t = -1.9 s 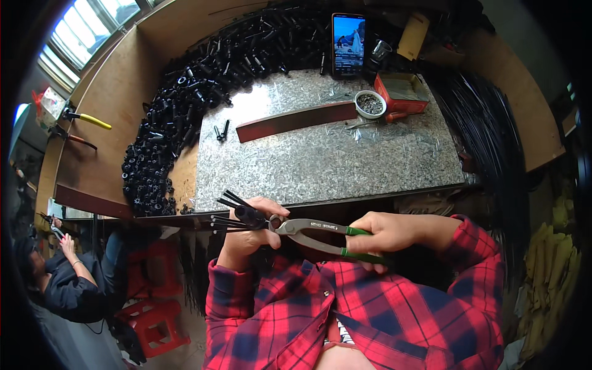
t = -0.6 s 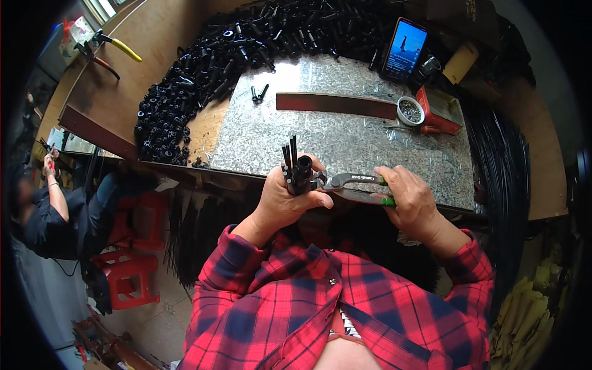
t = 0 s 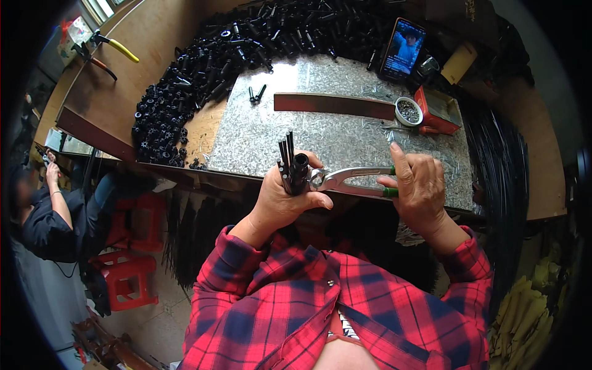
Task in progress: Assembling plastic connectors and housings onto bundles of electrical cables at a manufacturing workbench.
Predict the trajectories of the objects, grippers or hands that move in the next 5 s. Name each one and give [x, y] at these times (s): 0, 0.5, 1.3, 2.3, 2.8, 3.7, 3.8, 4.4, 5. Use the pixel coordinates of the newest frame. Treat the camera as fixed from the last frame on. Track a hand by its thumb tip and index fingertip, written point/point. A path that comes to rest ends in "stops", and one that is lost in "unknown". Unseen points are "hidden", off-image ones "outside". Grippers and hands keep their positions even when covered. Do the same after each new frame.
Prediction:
green-handled pincers: [359, 181] [347, 199] [421, 128] [382, 98] [297, 152] [298, 161] [298, 158] [280, 175] [277, 156]
bundle of black rods with connector: [292, 170] [283, 175] [262, 169] [258, 175] [275, 178] [271, 178] [271, 177] [267, 186] [265, 179]
left hand: [333, 211]/[317, 164] [320, 220]/[313, 171] [308, 196]/[291, 160] [306, 200]/[285, 159] [319, 208]/[297, 160] [308, 210]/[291, 155] [308, 211]/[292, 156] [306, 214]/[283, 156] [303, 211]/[284, 153]
right hand: [385, 178]/[396, 144] [363, 222]/[362, 202] [408, 147]/[409, 146] [408, 112]/[406, 107] [316, 172]/[321, 162] [296, 183]/[300, 179] [296, 183]/[299, 179] [292, 189]/[295, 180] [292, 185]/[297, 177]

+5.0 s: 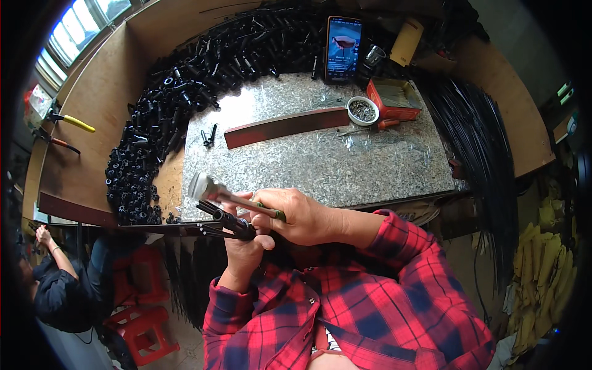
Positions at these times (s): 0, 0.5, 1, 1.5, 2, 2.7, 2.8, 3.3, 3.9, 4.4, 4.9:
green-handled pincers: [236, 199] [237, 204] [223, 221] [221, 193] [264, 236] [269, 234] [271, 235] [273, 238] [285, 249] [291, 235] [338, 170]
bundle of black rods with connector: [230, 224] [232, 225] [225, 236] [200, 230] [205, 229] [222, 227] [223, 227] [220, 229] [226, 238] [220, 236] [155, 249]
left hand: [271, 247]/[244, 192] [271, 246]/[245, 193] [255, 251]/[239, 199] [233, 254]/[230, 195] [243, 252]/[246, 215] [271, 246]/[261, 220] [275, 244]/[262, 220] [270, 247]/[257, 219] [278, 248]/[266, 239] [262, 231]/[251, 223] [154, 227]/[167, 241]
right hand: [256, 224]/[260, 214] [256, 223]/[257, 213] [245, 230]/[248, 218] [247, 238]/[250, 220] [321, 230]/[285, 207] [321, 222]/[289, 202] [323, 223]/[290, 203] [324, 229]/[288, 206] [338, 235]/[303, 221] [329, 239]/[304, 209] [311, 247]/[316, 233]

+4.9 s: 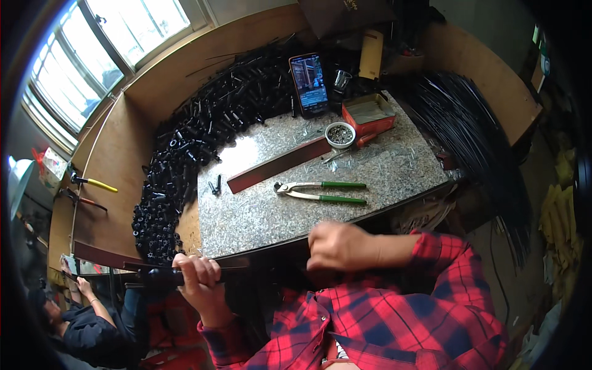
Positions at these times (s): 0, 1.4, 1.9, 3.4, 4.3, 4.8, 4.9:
bundle of black rods with connector: [180, 276] [269, 242] [281, 249] [274, 210] stops
left hand: [179, 259]/[191, 270] [234, 225]/[218, 206] [248, 229]/[246, 221] [134, 228]/[135, 227] [178, 215]/[177, 209] [202, 186]/[201, 169] [208, 184]/[209, 166]
right hand: [315, 264]/[319, 251] [294, 279]/[304, 268] [268, 243]/[266, 240] [264, 193]/[267, 190] stops

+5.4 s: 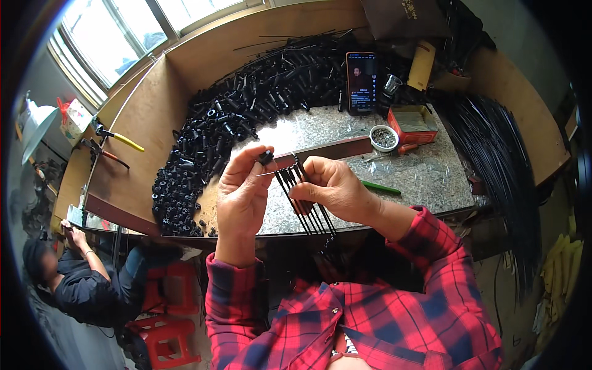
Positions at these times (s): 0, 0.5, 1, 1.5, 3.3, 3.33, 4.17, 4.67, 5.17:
bundle of black rods with connector: [306, 202] [305, 200] [304, 202] [301, 202] [311, 211] [310, 210] [295, 222] [296, 223] [281, 223]
black plastic ring cap: [265, 157] [268, 164] [269, 169] [276, 169] [275, 164] [273, 165] [263, 187] [270, 194] [255, 200]
left hand: [257, 167]/[259, 145] [260, 173]/[262, 151] [273, 179]/[269, 158] [267, 180]/[269, 163] [284, 175]/[279, 154] [282, 176]/[277, 155] [279, 196]/[269, 183] [281, 201]/[277, 185] [272, 193]/[260, 189]
right hand: [294, 188]/[296, 186] [292, 184]/[295, 184] [290, 187]/[292, 185] [289, 188]/[288, 191] [286, 199]/[301, 192] [284, 202]/[298, 194] [278, 212]/[282, 211] [277, 216]/[294, 210] [294, 224]/[307, 213]

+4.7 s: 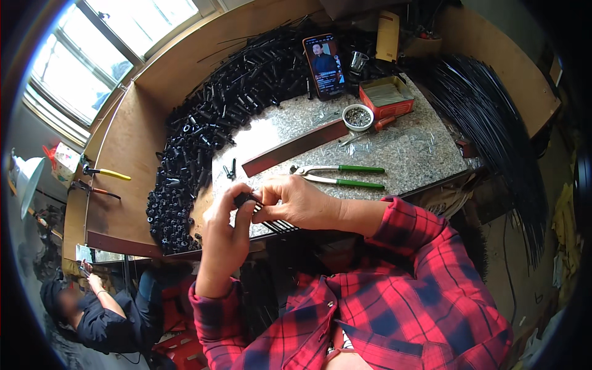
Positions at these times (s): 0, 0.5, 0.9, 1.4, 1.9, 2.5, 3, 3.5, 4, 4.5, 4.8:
green-handled pincers: [337, 176] [337, 176] [314, 177] [317, 171] [309, 193] [306, 193] [303, 210] [310, 249] [304, 245] [317, 244] [314, 248]
bundle of black rods with connector: [276, 223] [262, 225] [255, 226] [257, 230] [261, 232] [274, 235] [274, 235] [271, 252] [266, 252] [281, 255] [278, 255]
black plastic ring cap: [242, 200] [232, 207] [243, 218] [250, 222] [257, 226] [270, 231] [269, 232] [267, 250] [261, 251] [277, 254] [275, 254]
left hand: [255, 204]/[247, 189] [247, 198]/[236, 195] [255, 209]/[241, 199] [264, 212]/[261, 216] [276, 219]/[264, 220] [309, 233]/[269, 209] [300, 222]/[279, 216] [293, 265]/[288, 239] [285, 267]/[281, 237] [309, 274]/[296, 238] [304, 274]/[295, 234]
right hand: [256, 219]/[273, 210] [277, 223]/[287, 209] [326, 187]/[337, 175] [336, 180]/[346, 171] [337, 194]/[355, 184] [333, 179]/[337, 164] [335, 198]/[343, 186] [345, 262]/[345, 239] [343, 252]/[342, 237] [364, 235]/[337, 224] [356, 246]/[339, 241]

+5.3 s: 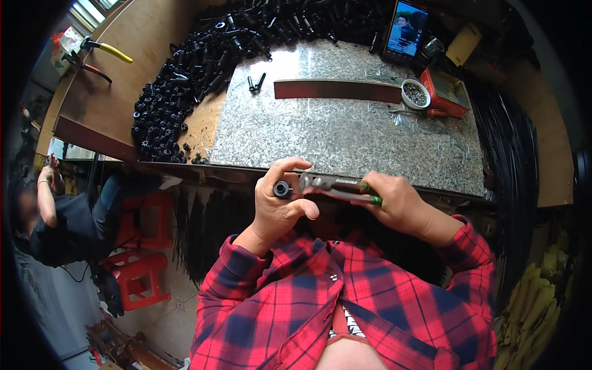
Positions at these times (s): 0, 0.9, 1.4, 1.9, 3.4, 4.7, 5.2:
green-handled pincers: [339, 189] [384, 81] [386, 75] [320, 150] [270, 193] [290, 150] [308, 191]
bundle of black rods with connector: [285, 192] [284, 203] [284, 203] [289, 194] hidden [249, 190] [256, 187]
black plastic ring cap: [281, 189] [279, 200] [280, 200] [286, 191] hidden [242, 186] [250, 183]
left hand: [324, 216]/[305, 167] [315, 228]/[295, 165] [316, 228]/[295, 165] [326, 215]/[296, 155] [315, 228]/[291, 156] [268, 213]/[259, 148] [300, 201]/[272, 159]
right hand: [361, 199]/[368, 190] [407, 95]/[411, 94] [406, 88]/[411, 90] [331, 166]/[338, 159] [301, 200]/[303, 189] [306, 197]/[306, 168] [347, 198]/[321, 168]

